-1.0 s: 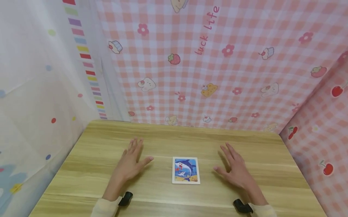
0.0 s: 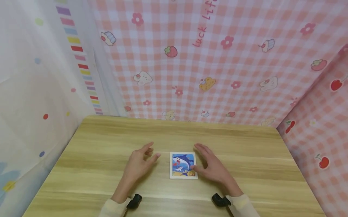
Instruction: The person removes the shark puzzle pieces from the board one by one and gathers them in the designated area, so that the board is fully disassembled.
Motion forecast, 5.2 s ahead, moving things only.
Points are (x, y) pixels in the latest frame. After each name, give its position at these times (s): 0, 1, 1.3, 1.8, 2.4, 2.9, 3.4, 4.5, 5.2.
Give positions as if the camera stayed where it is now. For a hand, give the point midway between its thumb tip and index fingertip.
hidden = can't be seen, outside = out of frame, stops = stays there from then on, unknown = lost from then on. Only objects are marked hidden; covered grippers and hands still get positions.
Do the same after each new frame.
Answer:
left hand: (157, 146) (173, 155) (174, 156) stops
right hand: (191, 153) (184, 160) (185, 160) (183, 159) (183, 162) (183, 165) (184, 166) unknown

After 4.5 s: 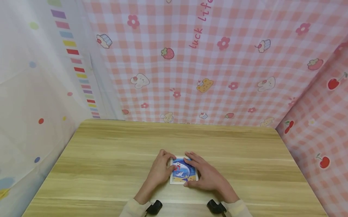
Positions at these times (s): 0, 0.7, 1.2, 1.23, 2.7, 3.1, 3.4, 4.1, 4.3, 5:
blue and white shark-nose puzzle piece: (177, 162) (176, 163) (175, 162) (175, 161) (145, 152) (139, 154) (136, 154) (132, 154) stops
left hand: (175, 160) (174, 160) (173, 158) (173, 158) (144, 147) (139, 148) (135, 149) (132, 149) stops

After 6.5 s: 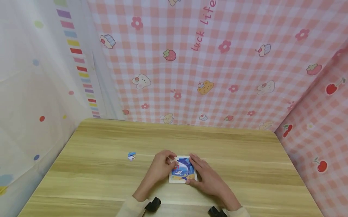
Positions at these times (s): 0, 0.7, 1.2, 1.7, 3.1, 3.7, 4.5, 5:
dark blue shark-fin puzzle piece: (183, 161) (183, 161) (183, 161) (183, 161) (162, 156) (148, 153) (143, 155) (142, 156)
left hand: (175, 157) (178, 158) (179, 159) (179, 158) (160, 154) (147, 151) (142, 152) (141, 153)

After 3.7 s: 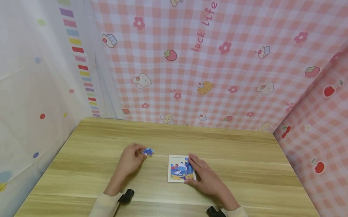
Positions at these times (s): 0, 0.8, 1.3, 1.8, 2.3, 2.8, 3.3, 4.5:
left hand: (147, 150) (141, 151) (140, 152) (149, 151) (158, 151) (171, 153) (183, 159) (186, 160)

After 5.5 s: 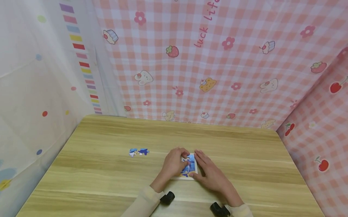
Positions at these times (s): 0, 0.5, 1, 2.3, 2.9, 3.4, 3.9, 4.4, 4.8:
light blue corner puzzle piece: (191, 159) (191, 158) (191, 157) (163, 151) (156, 149) (154, 152) stops
left hand: (188, 156) (188, 156) (187, 155) (163, 148) (156, 147) (153, 149) (153, 149) (158, 148) (164, 151)

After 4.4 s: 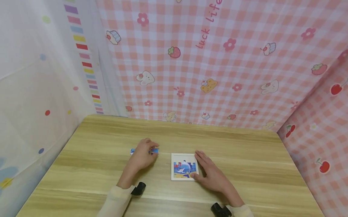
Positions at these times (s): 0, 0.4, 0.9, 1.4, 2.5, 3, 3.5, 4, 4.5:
red and blue puzzle piece: (177, 166) (177, 166) (177, 166) (177, 166) (178, 165) (178, 165) (177, 165) (176, 163) (170, 161)
left hand: (159, 148) (165, 151) (173, 158) (176, 161) (175, 162) (175, 161) (176, 162) (176, 160) (168, 159)
right hand: (192, 161) (190, 162) (185, 165) stops

